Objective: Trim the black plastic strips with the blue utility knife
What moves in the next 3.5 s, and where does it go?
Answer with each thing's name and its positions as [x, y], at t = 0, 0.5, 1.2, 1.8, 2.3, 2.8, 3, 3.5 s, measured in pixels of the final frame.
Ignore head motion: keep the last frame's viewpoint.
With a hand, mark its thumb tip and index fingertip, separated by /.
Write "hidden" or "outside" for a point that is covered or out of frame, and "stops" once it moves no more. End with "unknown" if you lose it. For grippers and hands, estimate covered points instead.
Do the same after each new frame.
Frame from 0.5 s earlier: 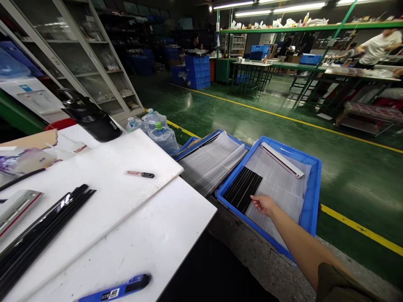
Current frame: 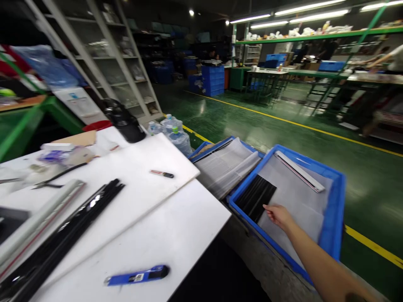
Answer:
blue utility knife: [137, 276] [137, 276] [143, 251] [139, 256] [137, 259] [139, 251] [138, 256] [164, 236]
thin black plastic strip: hidden hidden hidden hidden hidden hidden [64, 253] [68, 267]
right hand: [264, 204]/[265, 209] [202, 234]/[212, 234] [148, 256]/[139, 265] [142, 263]/[138, 266] [141, 264]/[137, 268] [143, 258]/[140, 262] [142, 261]/[139, 265] [145, 255]/[149, 246]

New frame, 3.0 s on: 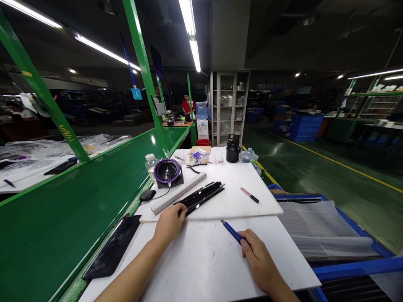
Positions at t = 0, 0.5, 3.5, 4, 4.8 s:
blue utility knife: [234, 234] [253, 235] [252, 258] [221, 269] outside
thin black plastic strip: [203, 202] [210, 210] [215, 299] outside outside
left hand: [185, 210]/[187, 212] [181, 219]/[183, 220] unknown
right hand: [242, 238]/[235, 240] [246, 235]/[242, 233] [217, 268]/[221, 286] [220, 271]/[212, 268] outside

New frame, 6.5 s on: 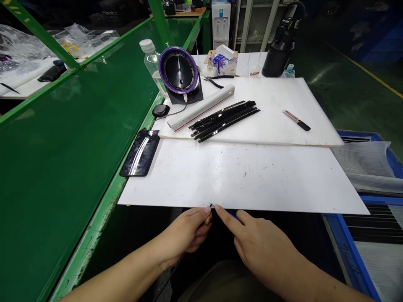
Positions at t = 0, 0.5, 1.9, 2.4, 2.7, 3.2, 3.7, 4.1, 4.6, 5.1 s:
right hand: [241, 236]/[217, 208] [240, 236]/[218, 208] [238, 238]/[219, 210] [238, 240]/[217, 210] [238, 239]/[219, 209] [236, 240]/[217, 209] [244, 231]/[225, 204] [238, 236]/[216, 208] stops

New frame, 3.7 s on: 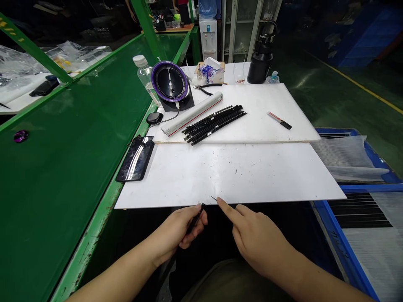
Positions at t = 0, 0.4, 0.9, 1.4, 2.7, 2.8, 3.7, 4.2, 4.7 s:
blue utility knife: [225, 208] [222, 213] [227, 215] [224, 214] [224, 214] [224, 215] [225, 217] [222, 213] [225, 216]
thin black plastic strip: [184, 237] [181, 245] [184, 242] [184, 241] [183, 243] [183, 244] [183, 242] stops
left hand: [203, 203]/[207, 221] [204, 203]/[201, 220] stops
right hand: [237, 223]/[218, 199] [231, 228]/[210, 204] stops

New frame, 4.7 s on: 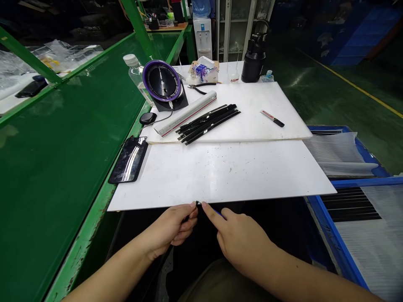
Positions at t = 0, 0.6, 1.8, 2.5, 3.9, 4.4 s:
blue utility knife: [219, 215] [218, 207] [216, 206] [211, 212] stops
thin black plastic strip: [176, 240] [172, 247] [176, 238] [177, 246] [177, 251] [176, 251]
left hand: [196, 202]/[193, 218] [195, 206]/[203, 221] [193, 202]/[193, 218] stops

